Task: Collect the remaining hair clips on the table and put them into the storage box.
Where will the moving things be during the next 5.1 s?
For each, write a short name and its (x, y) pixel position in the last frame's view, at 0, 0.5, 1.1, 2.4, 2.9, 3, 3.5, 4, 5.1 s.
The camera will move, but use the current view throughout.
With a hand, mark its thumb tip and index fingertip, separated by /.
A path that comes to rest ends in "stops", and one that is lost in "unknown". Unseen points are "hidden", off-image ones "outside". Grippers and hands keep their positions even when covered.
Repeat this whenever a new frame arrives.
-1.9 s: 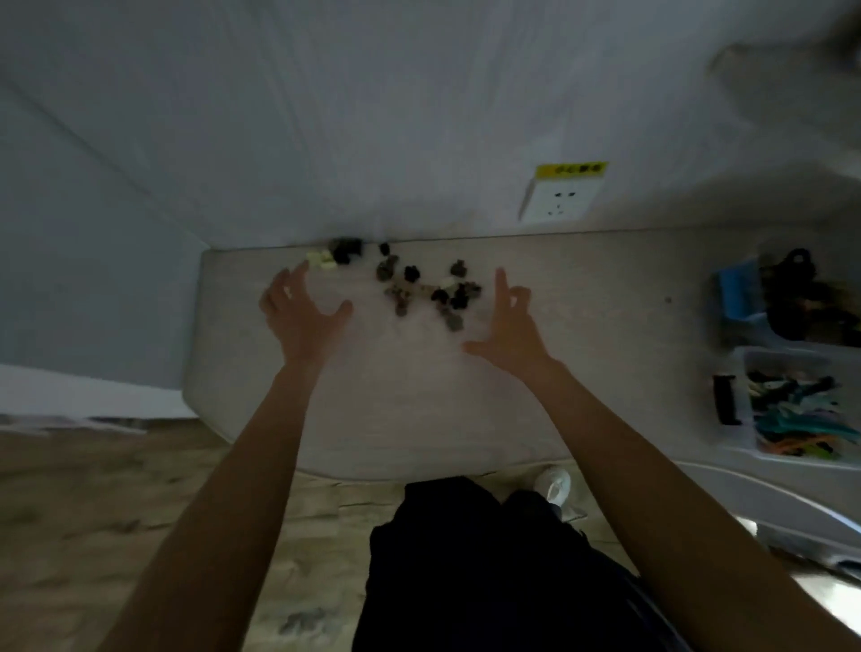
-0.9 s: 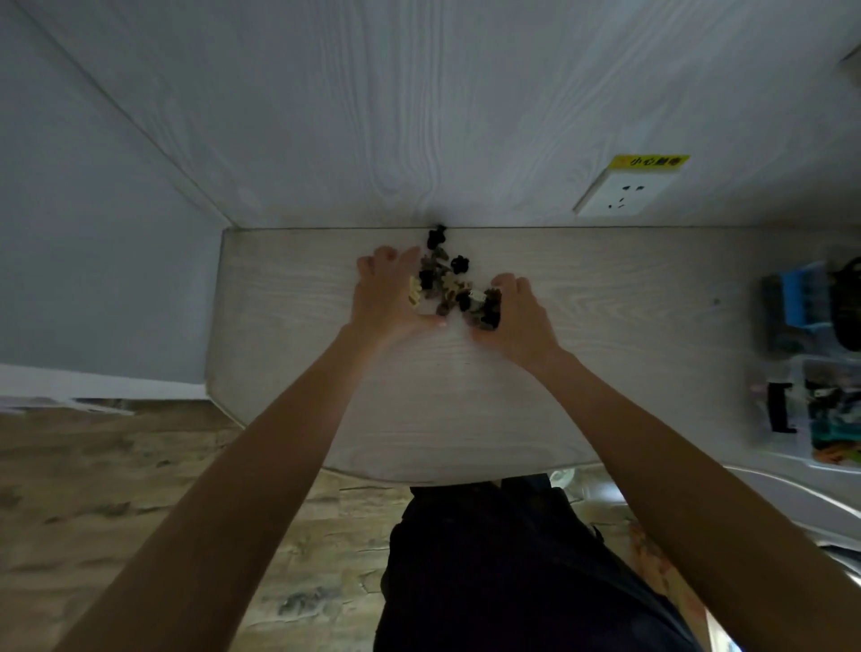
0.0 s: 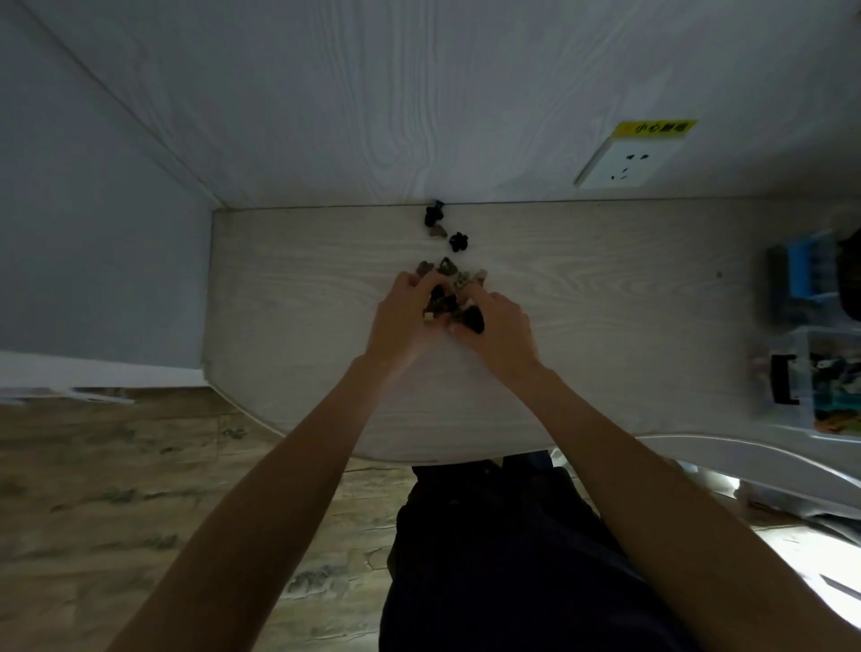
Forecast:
larger bunch of small hair clips: (452, 308) (487, 315) outside hidden hidden hidden hidden hidden hidden
smaller bunch of small hair clips: (443, 245) (443, 245) (443, 245) (443, 245) (446, 249) (449, 248) (431, 296) (444, 310) outside
left hand: (454, 316)/(446, 283) (469, 320)/(461, 295) outside (617, 316)/(621, 289) (441, 252)/(450, 192) (442, 258)/(454, 208) (428, 336)/(422, 271) (451, 324)/(447, 292) outside
right hand: (448, 320)/(461, 295) (473, 320)/(475, 302) outside (685, 330)/(671, 300) (468, 276)/(484, 220) (450, 276)/(465, 219) (440, 338)/(453, 273) (446, 328)/(452, 297) outside

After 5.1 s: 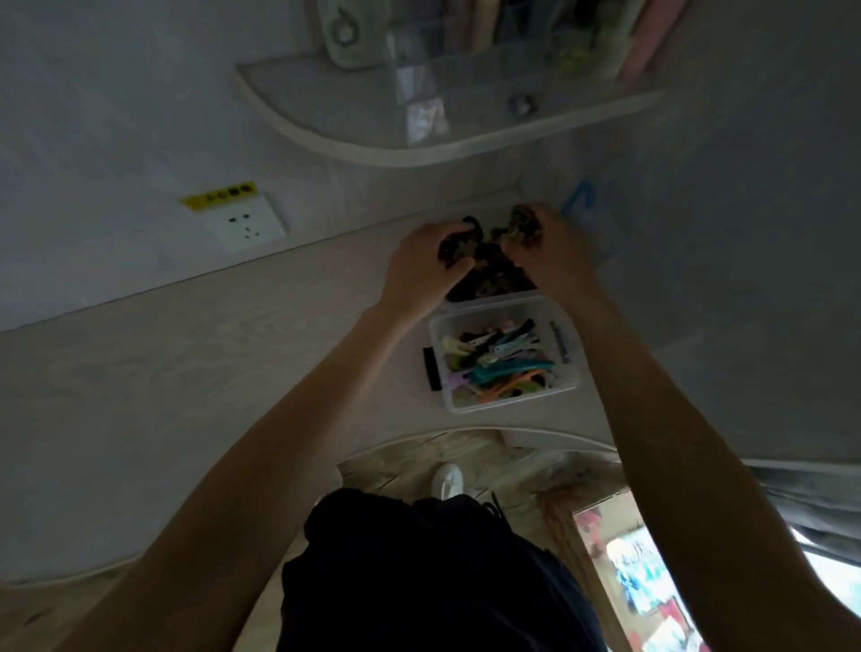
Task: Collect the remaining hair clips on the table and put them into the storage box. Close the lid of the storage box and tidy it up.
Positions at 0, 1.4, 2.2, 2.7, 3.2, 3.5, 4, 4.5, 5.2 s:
clear lid with blue handle: (583, 204) (583, 204) (593, 207) (537, 204) (467, 243) (464, 248) stops
left hand: (471, 258)/(467, 227) (466, 275)/(464, 240) (449, 296)/(423, 245) (427, 297)/(397, 247) (382, 265)/(380, 259) (417, 282)/(387, 248) (417, 286)/(387, 245) (418, 286)/(390, 267) (469, 330)/(452, 292)
right hand: (500, 242)/(515, 211) (494, 291)/(490, 256) (618, 230)/(615, 204) (540, 237)/(521, 206) (429, 294)/(420, 274) (528, 254)/(535, 233) (522, 263)/(534, 247) (517, 264)/(543, 243) (654, 327)/(670, 284)

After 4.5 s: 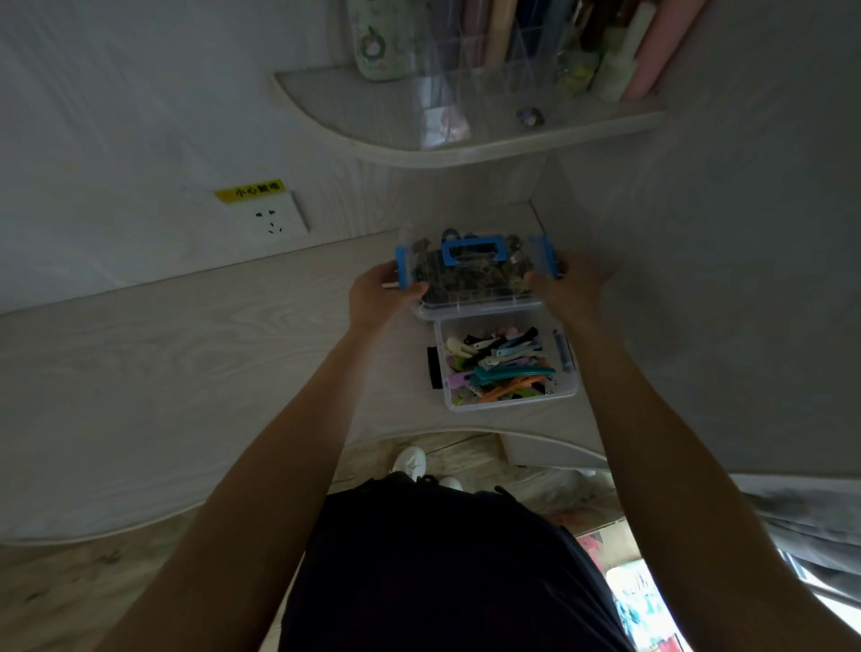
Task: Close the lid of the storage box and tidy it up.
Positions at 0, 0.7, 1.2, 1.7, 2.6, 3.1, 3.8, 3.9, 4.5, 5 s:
clear storage box with black latches: (503, 360) (503, 360) (503, 360) (503, 360) (503, 360) (503, 360) (490, 382) (489, 382) (481, 279) (483, 256)
clear lid with bear sticker: hidden hidden (616, 323) (525, 353) (497, 358) (488, 372) (491, 371) (490, 370) (483, 252) (483, 229)
left hand: (427, 286)/(403, 268) (472, 328)/(458, 292) (457, 360)/(440, 322) (446, 345)/(448, 358) (457, 376)/(433, 338) (442, 384)/(409, 349) (433, 377)/(424, 370) (446, 382)/(434, 374) (426, 276)/(417, 244) (397, 287)/(385, 260)
right hand: (523, 271)/(550, 254) (652, 334)/(668, 292) (662, 335)/(657, 327) (469, 395)/(469, 382) (568, 354)/(557, 336) (543, 378)/(565, 350) (555, 381)/(555, 355) (553, 379)/(555, 352) (544, 281)/(562, 242) (575, 288)/(570, 283)

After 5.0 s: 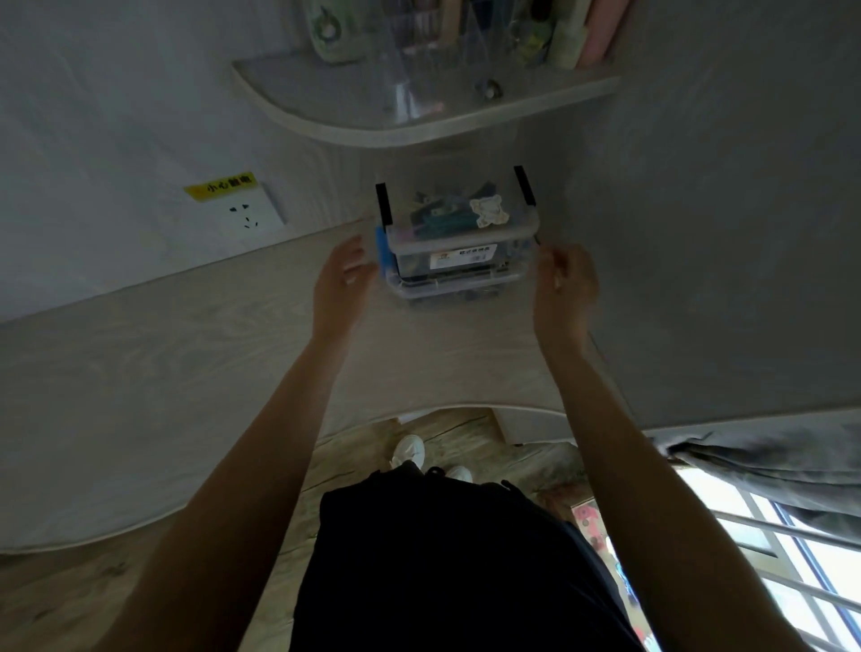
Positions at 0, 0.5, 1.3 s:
clear storage box with blue latches: (455, 277) (472, 232) (455, 199)
clear storage box with black latches: (457, 233) (483, 199) (489, 171)
clear lid with bear sticker: (455, 206) (481, 174) (490, 152)
left hand: (375, 270)/(362, 244) (435, 258)/(412, 241) (440, 236)/(416, 223)
right hand: (548, 257)/(543, 253) (519, 277)/(520, 242) (513, 232)/(528, 211)

